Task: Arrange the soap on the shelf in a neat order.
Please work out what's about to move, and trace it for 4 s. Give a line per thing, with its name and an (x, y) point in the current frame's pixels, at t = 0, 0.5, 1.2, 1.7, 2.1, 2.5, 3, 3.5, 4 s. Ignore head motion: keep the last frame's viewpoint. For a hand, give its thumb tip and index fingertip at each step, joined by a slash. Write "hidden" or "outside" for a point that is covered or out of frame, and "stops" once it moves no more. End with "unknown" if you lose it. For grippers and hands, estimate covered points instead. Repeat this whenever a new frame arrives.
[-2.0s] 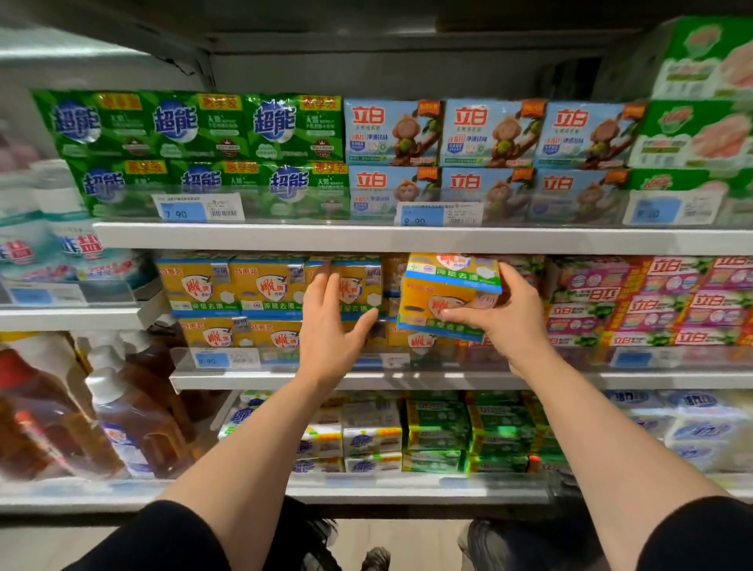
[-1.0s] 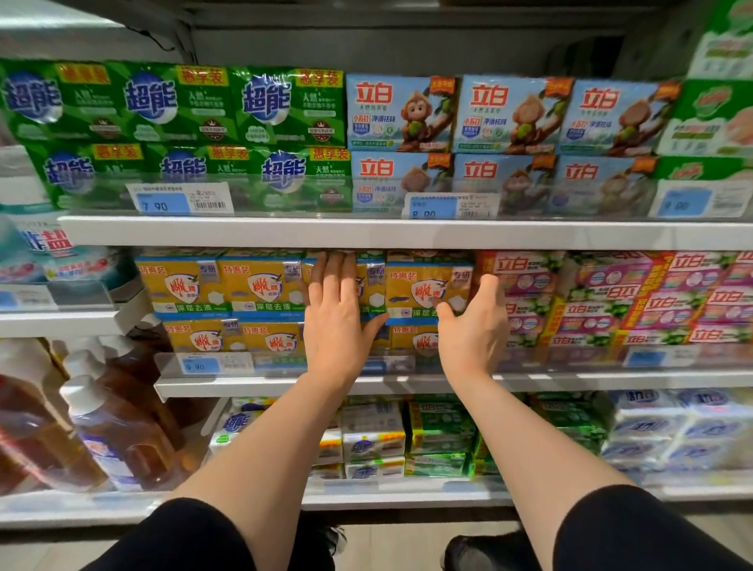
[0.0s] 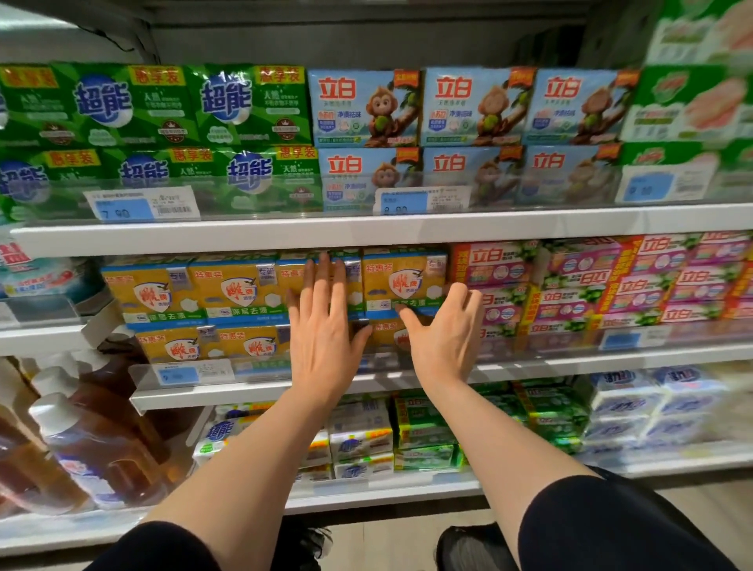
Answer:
pink Liby soap pack: (581, 261) (581, 261) (581, 261) (593, 268) (609, 315) (566, 312) (610, 286) (624, 286) (595, 268)
left hand: (371, 326)/(335, 264) (466, 366)/(468, 304) (505, 372)/(504, 303) (527, 332)/(509, 276) (623, 322)/(575, 293) (596, 336)/(539, 306) (517, 323)/(483, 281) stops
right hand: (403, 304)/(443, 294) (525, 306)/(596, 281) (544, 280)/(631, 265) (551, 283)/(643, 261) (598, 373)/(623, 267) (578, 351)/(573, 303) (623, 324)/(640, 270) (641, 301)/(644, 302) (619, 245)/(622, 264)

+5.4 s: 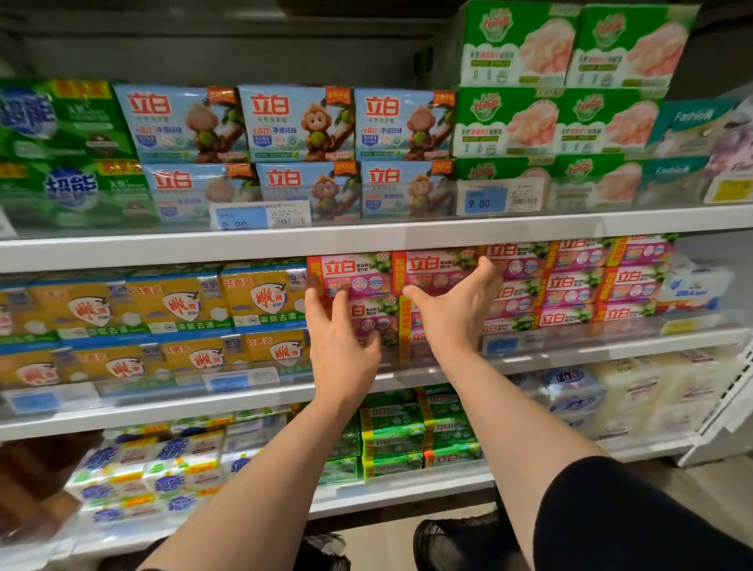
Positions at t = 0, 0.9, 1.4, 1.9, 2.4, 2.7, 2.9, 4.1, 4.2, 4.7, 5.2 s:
left hand: (373, 326)/(343, 286) (360, 310)/(323, 274) (376, 333)/(342, 295) (449, 360)/(447, 299) (453, 364)/(448, 300) (456, 366)/(447, 303) (461, 364)/(451, 302) (517, 338)/(538, 279) (521, 337)/(535, 279) (539, 338)/(537, 278) (521, 335)/(533, 286)
right hand: (408, 280)/(480, 254) (403, 281)/(480, 256) (424, 286)/(465, 273) (495, 285)/(559, 263) (486, 281)/(553, 251) (477, 279)/(556, 246) (483, 284)/(558, 256) (557, 292)/(624, 282) (555, 284)/(621, 280) (541, 313)/(590, 296) (540, 312)/(588, 277)

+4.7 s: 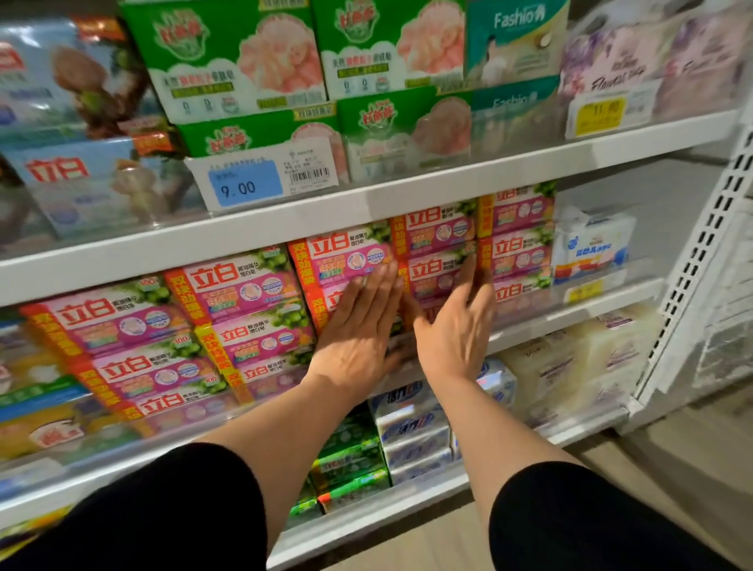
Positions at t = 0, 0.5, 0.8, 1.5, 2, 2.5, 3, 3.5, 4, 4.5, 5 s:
left hand: (411, 343)/(390, 269) (393, 342)/(383, 282) (393, 340)/(383, 280) (109, 488)/(142, 390) (93, 505)/(78, 430) (11, 548)/outside outside outside outside outside outside
right hand: (416, 309)/(471, 277) (414, 309)/(454, 257) (416, 321)/(440, 272) (264, 407)/(274, 347) (234, 415)/(272, 374) (143, 447)/(150, 373) (77, 490)/(92, 418) outside/(9, 557) outside outside/(31, 567) outside/(50, 567)

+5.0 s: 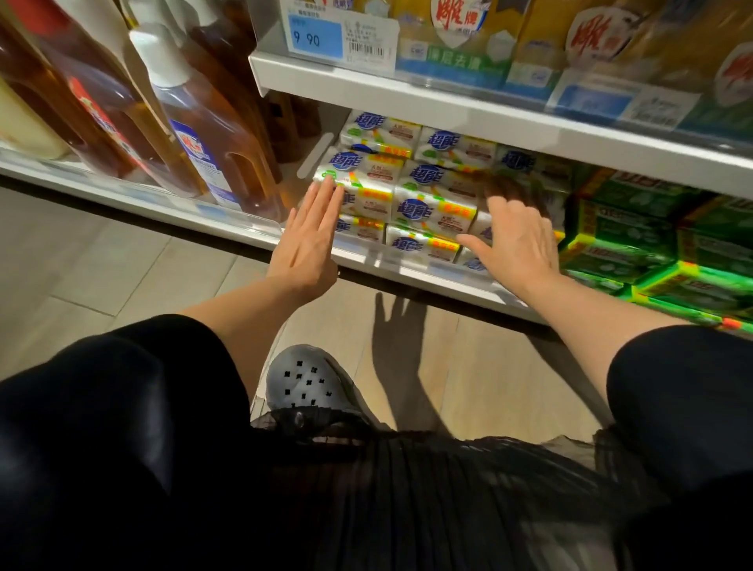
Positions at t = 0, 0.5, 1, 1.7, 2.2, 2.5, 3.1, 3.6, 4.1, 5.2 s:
left hand: (320, 248)/(335, 180) (424, 301)/(461, 250) (497, 311)/(542, 259) (542, 323)/(565, 261) (553, 339)/(571, 277) (547, 336)/(557, 278) (521, 331)/(538, 274) (514, 309)/(547, 254) (524, 303)/(562, 249) (700, 357)/outside
right hand: (461, 231)/(489, 215) (565, 288)/(567, 233) (593, 329)/(601, 291) (666, 359)/(724, 315) (621, 360)/(658, 307) (609, 354)/(654, 304) (576, 320)/(622, 275) (571, 306)/(610, 253) (588, 286)/(615, 247) (713, 377)/outside

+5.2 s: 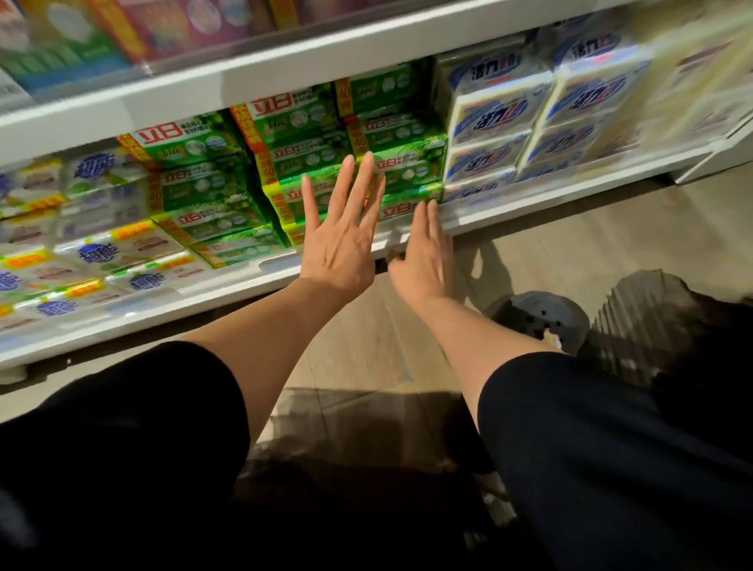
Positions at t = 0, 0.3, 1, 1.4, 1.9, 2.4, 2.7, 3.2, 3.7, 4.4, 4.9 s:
cream soap pack with white and purple label: (682, 65) (682, 65) (682, 65) (682, 65) (682, 65) (682, 65) (682, 65) (705, 30) (716, 77) outside (738, 54)
left hand: (370, 246)/(375, 171) (376, 253)/(391, 188) (481, 216)/(498, 145) (505, 206)/(537, 121) (523, 201)/(553, 118) (595, 161)/(633, 82) (592, 146)/(621, 51) (587, 145)/(622, 50) (589, 146)/(622, 50) (625, 144)/(656, 44) (596, 150)/(645, 47)
right hand: (397, 254)/(427, 199) (401, 228)/(429, 183) (534, 201)/(577, 156) (587, 171)/(646, 105) (561, 176)/(583, 97) (671, 158)/(699, 128) (678, 175)/(698, 149) (645, 105)/(676, 13) (679, 131)/(707, 33) outside outside

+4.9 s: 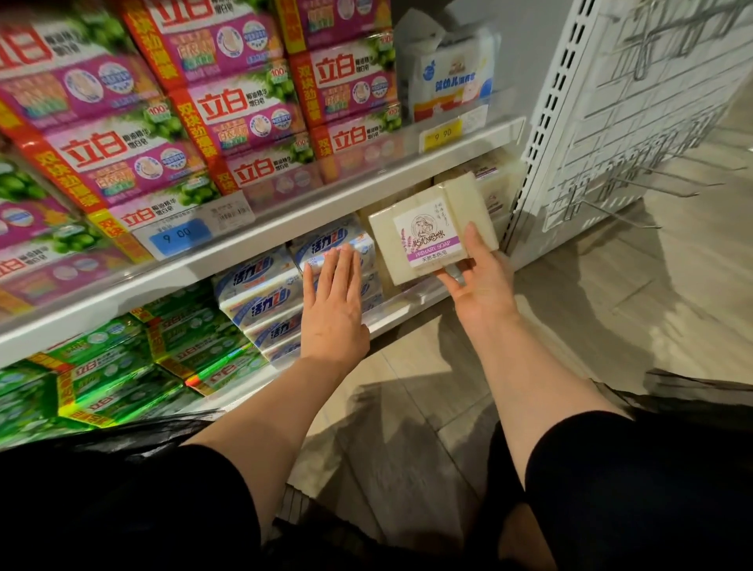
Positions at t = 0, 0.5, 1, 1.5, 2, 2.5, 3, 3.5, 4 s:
cream soap pack with white and purple label: (432, 230) (413, 228) (409, 225) (408, 220) (409, 221) (408, 223) (409, 222) (408, 217) (409, 224)
left hand: (360, 310)/(352, 245) (355, 318)/(351, 251) (350, 321)/(349, 259) (349, 324)/(349, 258) (349, 323)/(349, 257) (350, 321)/(350, 257) (348, 322)/(349, 259) (352, 318)/(351, 259) (289, 364)/(260, 295)
right hand: (461, 232)/(462, 235) (441, 241)/(434, 239) (423, 255)/(423, 250) (395, 228)/(447, 228) (383, 231)/(443, 227) (385, 235)/(440, 227) (371, 232)/(445, 211) (368, 224)/(444, 193) (342, 271)/(402, 241)

